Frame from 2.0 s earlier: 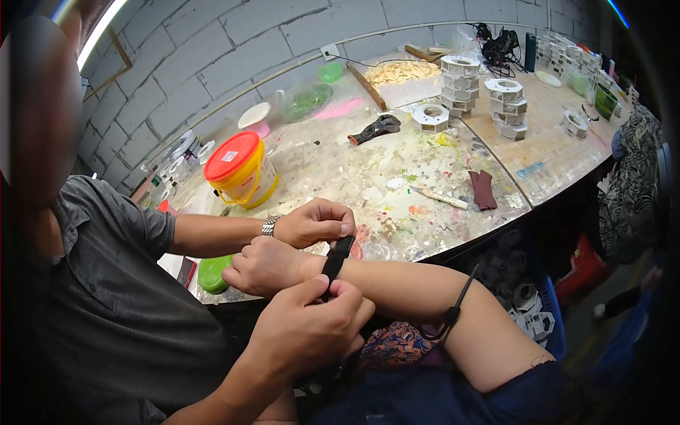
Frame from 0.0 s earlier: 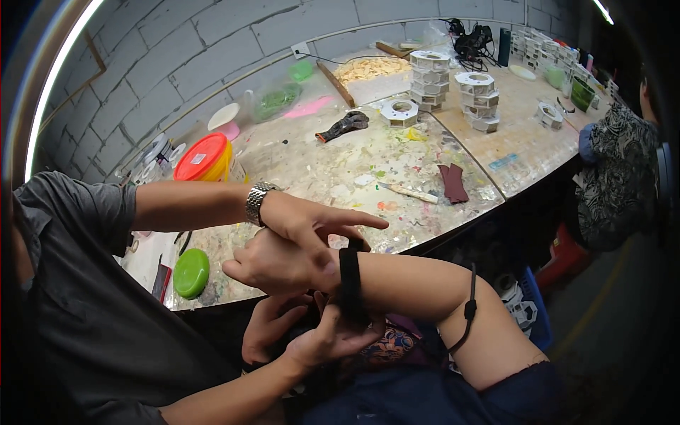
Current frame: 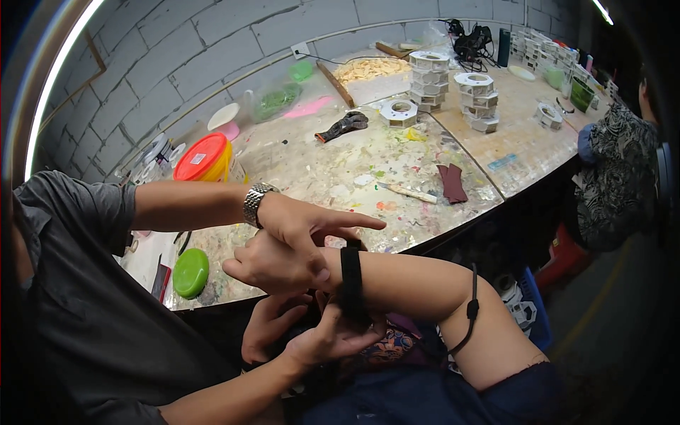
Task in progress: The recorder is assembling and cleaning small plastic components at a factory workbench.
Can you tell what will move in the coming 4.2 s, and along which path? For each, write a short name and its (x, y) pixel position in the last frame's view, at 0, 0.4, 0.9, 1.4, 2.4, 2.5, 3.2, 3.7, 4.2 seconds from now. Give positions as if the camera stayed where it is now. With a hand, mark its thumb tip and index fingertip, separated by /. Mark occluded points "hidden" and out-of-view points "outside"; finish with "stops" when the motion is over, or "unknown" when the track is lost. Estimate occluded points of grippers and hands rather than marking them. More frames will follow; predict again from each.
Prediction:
left hand: (348, 309)/(368, 302) (360, 312)/(384, 312) (354, 298)/(383, 302) (367, 310)/(395, 311) (366, 307)/(398, 309) (366, 306)/(398, 308) (373, 304)/(402, 304) (369, 305)/(395, 302) (369, 300)/(395, 296)
right hand: (255, 277)/(247, 267) (267, 281)/(258, 263) (257, 252)/(263, 243) (269, 255)/(266, 250) (279, 254)/(278, 248) (280, 254)/(278, 246) (293, 252)/(286, 243) (306, 252)/(295, 248) (296, 255)/(299, 250)

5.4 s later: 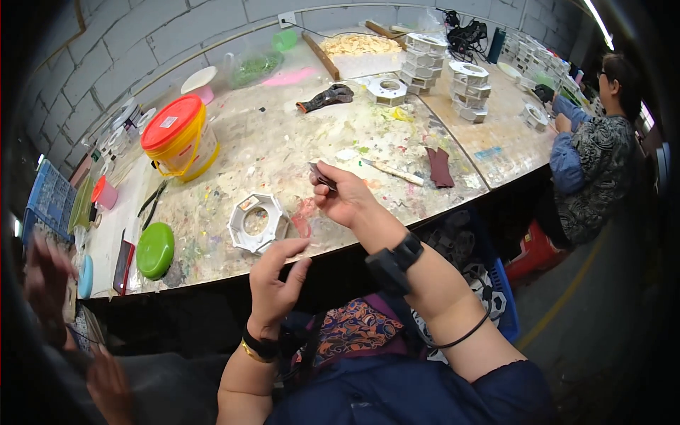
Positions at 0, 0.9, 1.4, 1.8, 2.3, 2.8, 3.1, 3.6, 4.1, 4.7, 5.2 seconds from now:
white octagonal plastic housing: (257, 222) (272, 224) (275, 228) (284, 229) (282, 230) (292, 224) (291, 222) (288, 222) stops
small folded maroon sandpaper piece: (323, 177) (313, 229) (318, 226) hidden hidden hidden hidden hidden hidden hidden hidden
left hand: (307, 261)/(303, 241) (299, 257)/(296, 247) (285, 268)/(279, 250) (301, 268)/(296, 257) (299, 267)/(292, 254) (313, 261)/(306, 254) (315, 259)/(309, 253) (304, 260)/(299, 251) stops
right hand: (322, 162)/(317, 169) (306, 235)/(308, 229) (311, 233)/(312, 227) (303, 256)/(304, 249) (317, 239)/(318, 237) (312, 252)/(315, 249) (308, 248)/(316, 248) (320, 234)/(326, 235) (318, 237)/(323, 237) (315, 236)/(318, 237) (323, 228)/(326, 228)

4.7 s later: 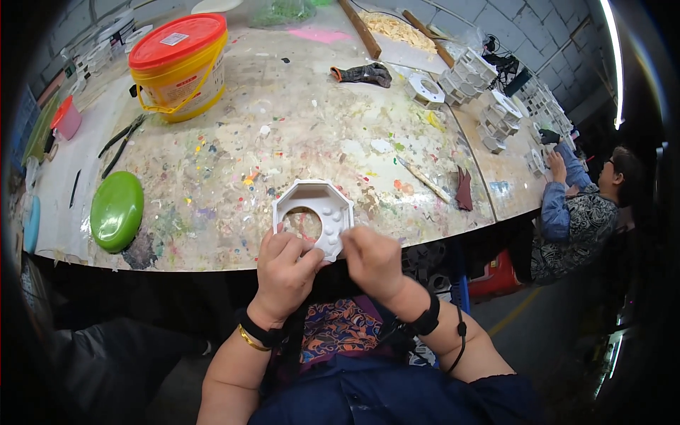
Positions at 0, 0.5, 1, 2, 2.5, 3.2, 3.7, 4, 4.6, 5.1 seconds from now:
white octagonal plastic housing: (312, 217) (313, 217) (317, 218) (316, 221) (315, 222) (314, 221) (316, 220) (314, 219) (326, 220) (325, 217)
small folded maroon sandpaper piece: hidden hidden (357, 229) (372, 223) (379, 220) hidden hidden hidden (354, 230) hidden
left hand: (321, 262)/(320, 255) (323, 259)/(320, 254) (305, 264)/(316, 239) (320, 264)/(322, 235) (317, 262)/(319, 242) (316, 261)/(321, 255) (318, 261)/(321, 258) (315, 263)/(319, 259) (308, 259)/(315, 248) (318, 258)/(326, 252)
right hand: (345, 237)/(350, 240) (354, 228)/(358, 229) (352, 227)/(356, 229) (345, 241)/(351, 243) (367, 219)/(372, 223) (342, 239)/(349, 241) (348, 233)/(352, 237) (349, 235)/(352, 235) (351, 230)/(359, 233) (349, 240)/(353, 240)

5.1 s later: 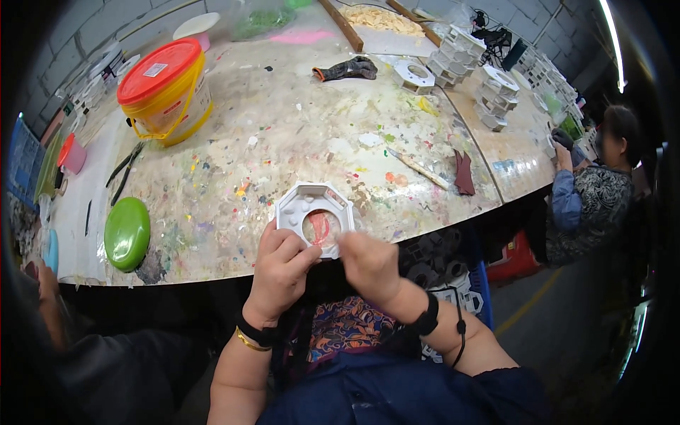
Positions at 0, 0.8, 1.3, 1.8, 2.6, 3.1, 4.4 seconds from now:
white octagonal plastic housing: (314, 219) (312, 219) (315, 217) (308, 215) (308, 221) (309, 236) (318, 231)
small folded maroon sandpaper piece: hidden hidden (351, 226) (360, 223) (376, 216) (372, 243) (338, 244)
left hand: (312, 260)/(318, 253) (315, 258)/(317, 251) (303, 261)/(305, 240) (316, 260)/(313, 249) (284, 240)/(287, 240) (289, 268)/(286, 260) (315, 256)/(300, 257)
right hand: (340, 239)/(344, 239) (362, 212)/(370, 219) (347, 228)/(353, 227) (340, 225)/(345, 230) (366, 211)/(368, 209) (353, 243)/(359, 235) (331, 245)/(340, 243)

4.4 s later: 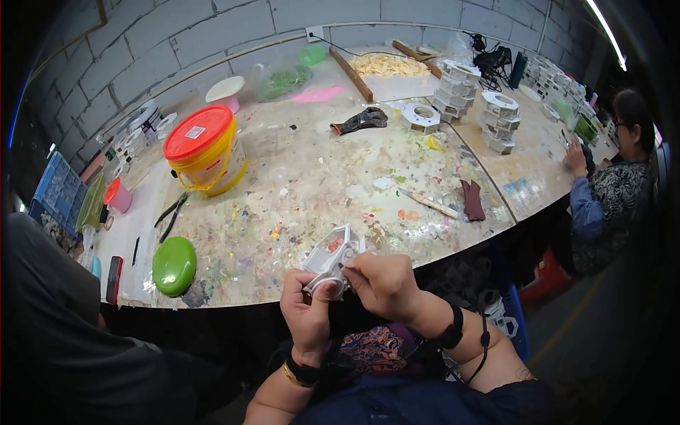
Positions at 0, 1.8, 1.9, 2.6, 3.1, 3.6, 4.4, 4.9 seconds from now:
white octagonal plastic housing: (334, 260) (334, 253) (334, 254) (337, 254) (348, 263) (342, 259) stops
small folded maroon sandpaper piece: (348, 270) hidden hidden (363, 252) (380, 224) (385, 227) (395, 232) (354, 263)
right hand: (343, 271)/(350, 269) (354, 251)/(359, 248) (358, 245)/(362, 242) (352, 254)/(358, 251) (370, 226)/(377, 228) (360, 251)/(365, 248) (383, 232)/(389, 231) (354, 264)/(359, 259)

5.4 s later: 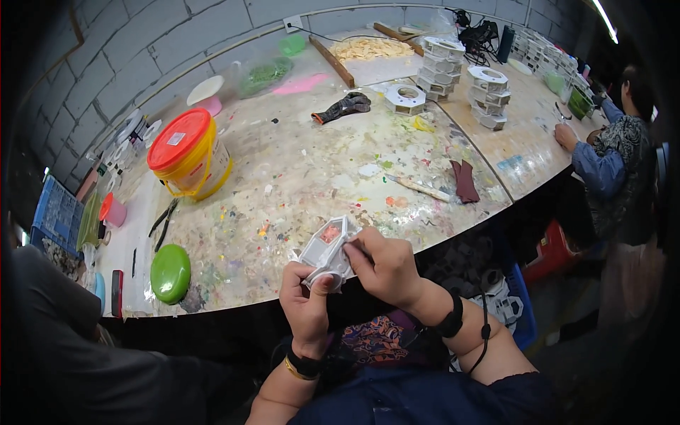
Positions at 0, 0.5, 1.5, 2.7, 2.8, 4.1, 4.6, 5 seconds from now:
white octagonal plastic housing: (327, 253) (331, 254) (354, 240) (310, 235) (310, 236) (308, 237) (319, 238) (329, 235)
small folded maroon sandpaper piece: (354, 245) (361, 246) (375, 246) (345, 262) (346, 263) (340, 264) (353, 253) (350, 247)
left hand: (326, 275)/(319, 278) (330, 274)/(321, 276) (349, 270)/(340, 239) (318, 265)/(306, 247) (316, 267)/(306, 249) (296, 268)/(302, 252) (306, 265)/(309, 251) (317, 262)/(322, 250)
right hand: (348, 255)/(355, 252) (342, 269)/(350, 262) (360, 248)/(367, 240) (331, 268)/(331, 254) (330, 269)/(331, 256) (324, 276)/(329, 253) (343, 258)/(348, 245) (347, 258)/(348, 242)

